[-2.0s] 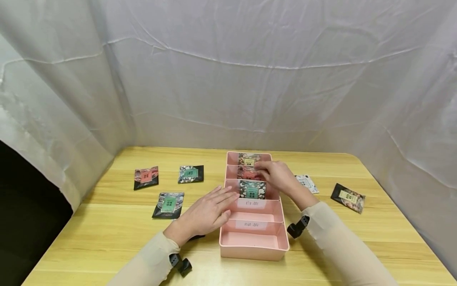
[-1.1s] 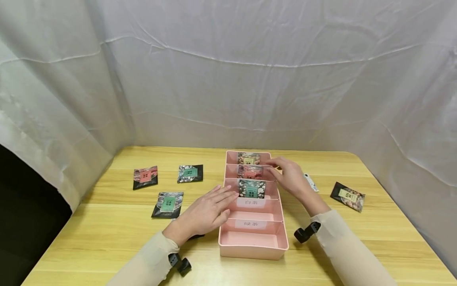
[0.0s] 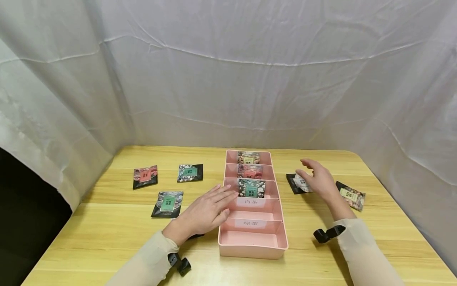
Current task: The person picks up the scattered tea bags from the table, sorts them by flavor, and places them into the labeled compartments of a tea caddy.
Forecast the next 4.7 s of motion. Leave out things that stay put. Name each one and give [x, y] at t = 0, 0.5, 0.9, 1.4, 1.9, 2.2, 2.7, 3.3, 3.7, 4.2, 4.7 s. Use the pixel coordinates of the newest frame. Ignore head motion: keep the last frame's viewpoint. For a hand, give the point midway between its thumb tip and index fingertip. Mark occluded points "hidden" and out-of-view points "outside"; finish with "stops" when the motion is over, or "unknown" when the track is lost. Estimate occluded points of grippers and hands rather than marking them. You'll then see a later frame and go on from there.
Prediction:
right hand: [301, 164] [305, 172] [306, 177] [306, 180] [307, 181] [306, 182] [308, 180] [307, 175] [307, 171] [309, 167] [306, 165]

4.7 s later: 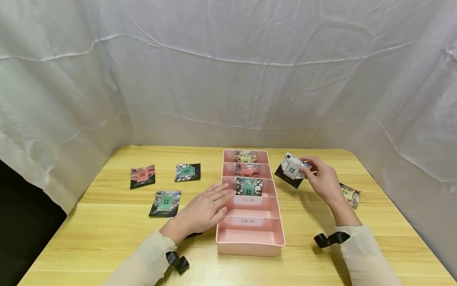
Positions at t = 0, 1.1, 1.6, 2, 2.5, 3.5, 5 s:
white and black tea bag: [291, 170] [288, 170] [281, 174] [272, 178] [265, 182] [250, 206] [252, 207]
right hand: [302, 164] [297, 163] [291, 165] [282, 170] [276, 174] [255, 198] [279, 184]

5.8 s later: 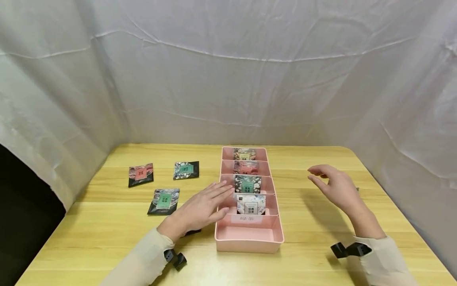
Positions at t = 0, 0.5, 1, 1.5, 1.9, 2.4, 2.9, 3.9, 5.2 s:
yellow and black tea bag: [341, 190] [341, 190] [341, 190] [342, 190] [342, 190] [342, 189] [339, 190] [327, 177] [286, 157]
right hand: [310, 174] [327, 168] [341, 170] [345, 179] [349, 183] [348, 185] [344, 186] [334, 179] [299, 156]

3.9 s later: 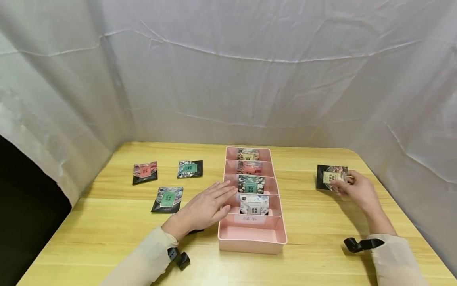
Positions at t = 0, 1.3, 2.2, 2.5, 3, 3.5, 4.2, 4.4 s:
yellow and black tea bag: [332, 178] [292, 157] [274, 152] [270, 151] [259, 155] [253, 158] [252, 153] [252, 150]
right hand: [339, 181] [303, 157] [284, 152] [280, 151] [271, 153] [264, 156] [264, 148] [264, 145]

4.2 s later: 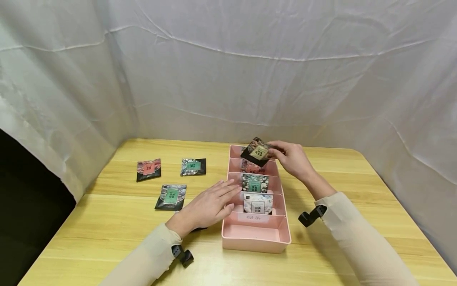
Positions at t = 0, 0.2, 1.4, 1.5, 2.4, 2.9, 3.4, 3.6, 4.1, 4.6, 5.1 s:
right hand: [269, 147] [268, 144] [263, 143] [261, 146] [261, 151] [264, 156] [269, 165] [271, 171] [274, 189] [275, 208] [276, 210]

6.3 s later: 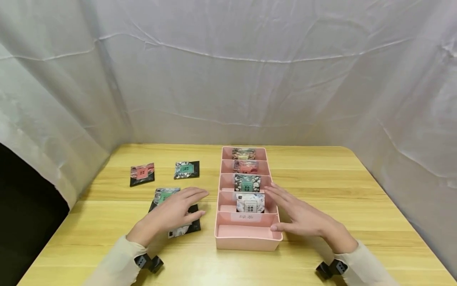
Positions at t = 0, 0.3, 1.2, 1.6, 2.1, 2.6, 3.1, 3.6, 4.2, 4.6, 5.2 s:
white and black tea bag: [185, 223] [185, 223] [184, 221] [183, 217] [183, 215] [183, 212] [185, 205] [187, 190] [207, 185] [223, 188] [233, 193]
left hand: [208, 202] [202, 210] [193, 216] [192, 212] [194, 208] [192, 200] [188, 198] [188, 186] [208, 180] [225, 183] [235, 187]

